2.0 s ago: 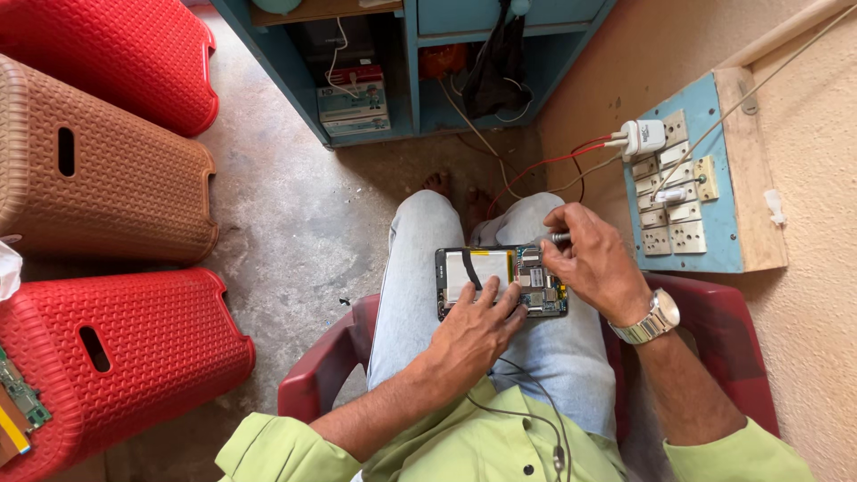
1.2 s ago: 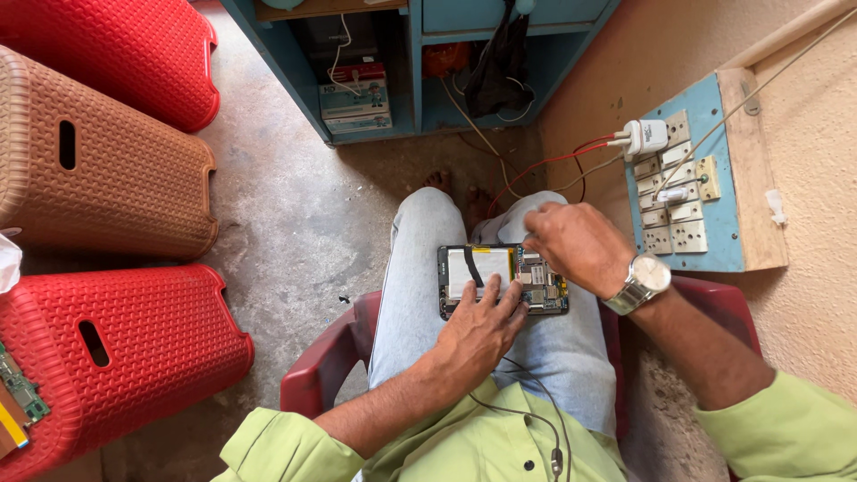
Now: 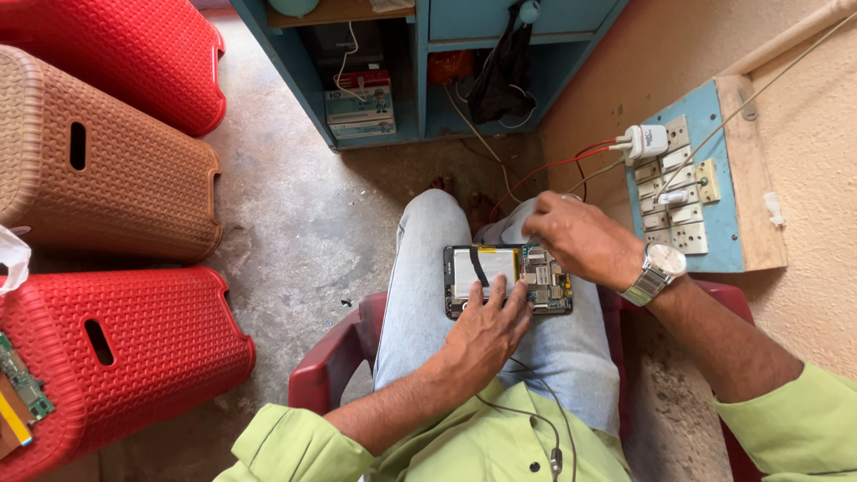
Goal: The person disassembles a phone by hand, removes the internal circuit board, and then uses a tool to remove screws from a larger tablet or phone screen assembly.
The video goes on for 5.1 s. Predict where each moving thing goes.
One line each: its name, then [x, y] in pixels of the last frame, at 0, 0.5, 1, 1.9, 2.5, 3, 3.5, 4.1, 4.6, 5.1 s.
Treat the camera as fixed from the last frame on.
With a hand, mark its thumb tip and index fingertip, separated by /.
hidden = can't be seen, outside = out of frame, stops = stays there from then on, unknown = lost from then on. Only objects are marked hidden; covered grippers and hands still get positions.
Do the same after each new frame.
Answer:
small grey precision screwdriver: [537, 240] [539, 239] [542, 239] [562, 254] [592, 272] [600, 257] [581, 306] [601, 304] [610, 306] [600, 298]
left hand: [507, 337]/[526, 300] [511, 337]/[528, 299] [509, 339]/[528, 299] [520, 271]/[514, 266] outside outside [470, 317]/[483, 243] [464, 312]/[470, 230] stops
right hand: [537, 246]/[535, 226] [537, 245]/[541, 230] [539, 245]/[541, 228] [568, 268]/[554, 254] [596, 284]/[593, 271] [598, 267]/[599, 249] [582, 314]/[588, 297] [605, 309]/[615, 297] [614, 310]/[622, 298] [599, 297]/[608, 286]

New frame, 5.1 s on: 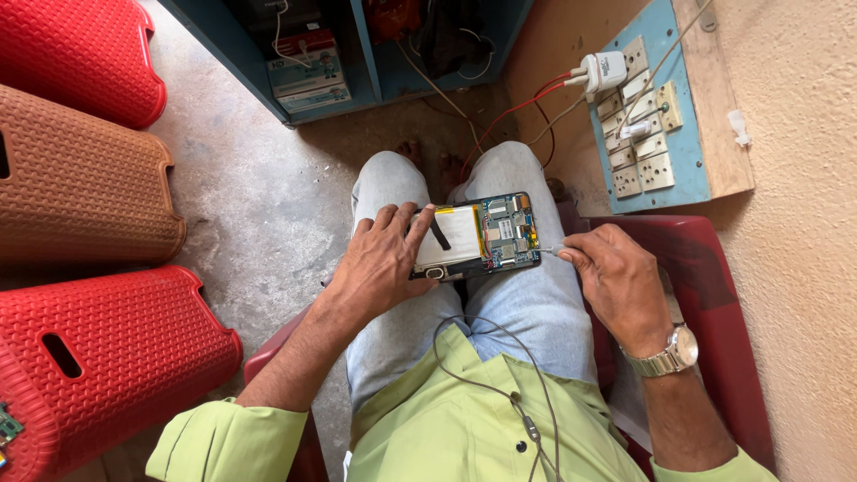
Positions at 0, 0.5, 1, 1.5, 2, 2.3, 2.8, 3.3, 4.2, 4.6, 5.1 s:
small grey precision screwdriver: [562, 252] [556, 250] [543, 243] [547, 248] [546, 245] [550, 247] [549, 245] [547, 245] [545, 229] [552, 213] [566, 251]
left hand: [432, 289]/[426, 205] [431, 289]/[426, 205] [429, 288]/[426, 201] [431, 288]/[427, 200] [431, 290]/[427, 202] [431, 289]/[427, 203] [431, 290]/[427, 203] [430, 289]/[426, 203] [489, 258]/[483, 229] [489, 212]/[486, 208] unknown
right hand: [561, 251]/[569, 239] [569, 256]/[552, 243] [547, 257]/[546, 243] [548, 255]/[551, 240] [554, 250]/[545, 236] [551, 251]/[549, 235] [549, 257]/[548, 231] [562, 255]/[542, 233] [549, 244]/[543, 224] [556, 225]/[557, 202] [568, 256]/[569, 240]

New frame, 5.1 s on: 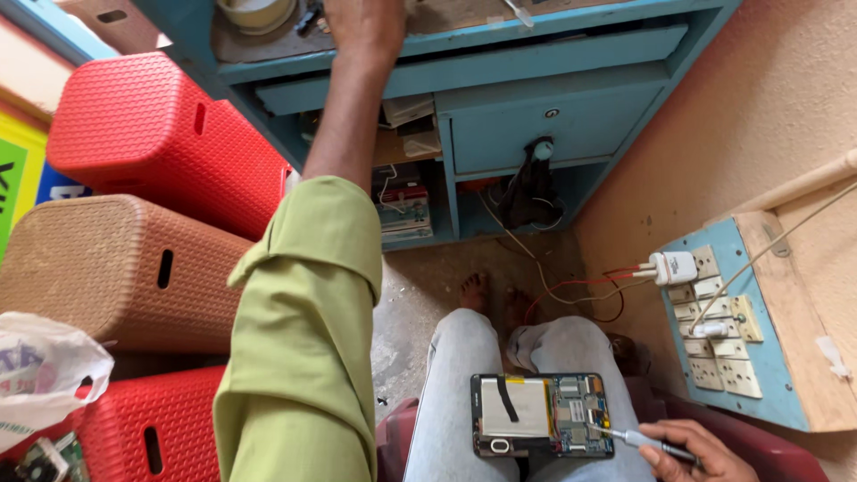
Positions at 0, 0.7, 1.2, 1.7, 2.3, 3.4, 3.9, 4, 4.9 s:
small grey precision screwdriver: [645, 442] outside [643, 476] [640, 477] [647, 481] [623, 476] outside outside outside
right hand: [648, 449]/[648, 429] outside/[637, 470] outside/[637, 464] outside/[637, 465] outside/[644, 469] outside/[614, 468] [596, 469]/[585, 455] stops

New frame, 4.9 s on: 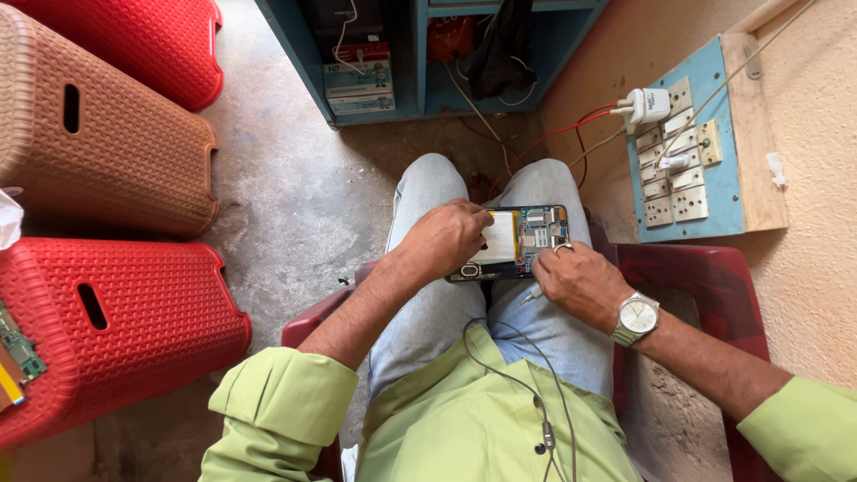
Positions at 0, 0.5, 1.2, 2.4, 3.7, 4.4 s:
small grey precision screwdriver: [538, 291] [595, 264] [586, 275] [581, 280] [576, 287] [576, 288]
right hand: [549, 275]/[547, 270] [584, 269]/[583, 251] [583, 287]/[591, 265] [573, 292]/[577, 273] [567, 298]/[568, 277] [565, 303]/[565, 279]

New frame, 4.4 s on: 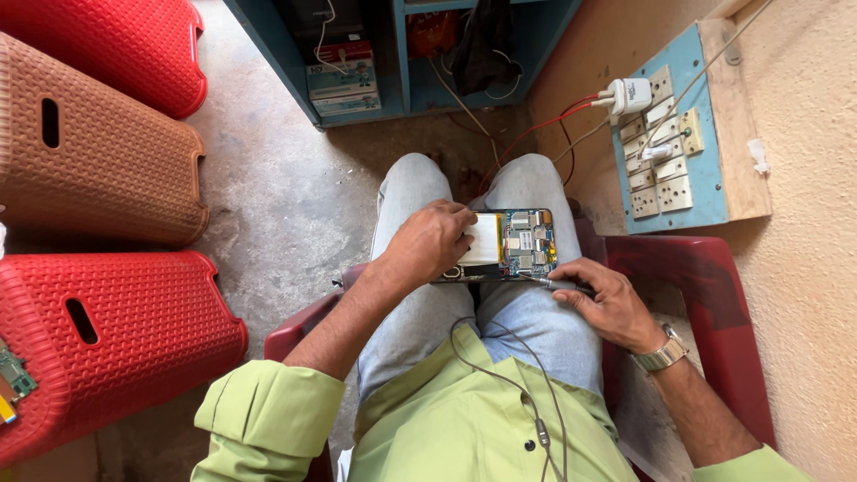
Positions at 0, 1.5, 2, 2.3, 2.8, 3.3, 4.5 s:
small grey precision screwdriver: [564, 284] [530, 294] [575, 276] [571, 270] [576, 256] [572, 250] [575, 245]
left hand: [468, 240]/[469, 222] [468, 243]/[471, 222] [453, 253]/[457, 212] [452, 257]/[458, 216] [452, 258]/[461, 217] [451, 258]/[459, 216] [472, 269]/[484, 235]
right hand: [553, 299]/[553, 276] [532, 299]/[532, 285] [559, 279]/[564, 266] [551, 271]/[556, 261] [558, 263]/[556, 263] [559, 261]/[556, 265] [559, 252]/[554, 255]

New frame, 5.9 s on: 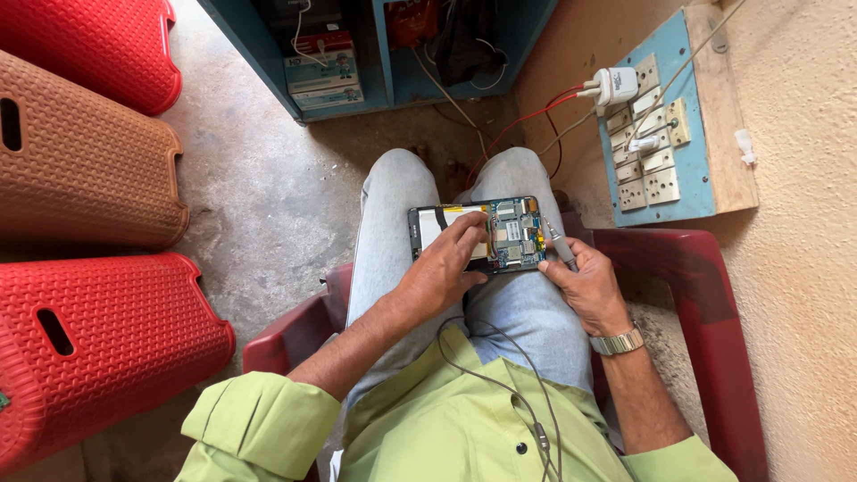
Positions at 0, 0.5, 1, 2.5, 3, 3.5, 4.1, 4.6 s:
small grey precision screwdriver: [562, 249] [566, 250] [513, 265] [498, 253] [543, 238] [560, 259] [567, 250] [559, 246]
left hand: [483, 282]/[489, 239] [482, 278]/[484, 226] [465, 252]/[459, 202] [466, 284]/[474, 207] [470, 285]/[475, 215] [498, 244]/[497, 226] [497, 244]/[495, 221] [510, 279]/[508, 203]
right hand: [543, 265]/[543, 245] [548, 256]/[554, 241] [509, 272]/[516, 255] [496, 255]/[499, 251] [534, 243]/[542, 231] [535, 256]/[549, 250] [544, 255]/[549, 244] [536, 242]/[539, 233]

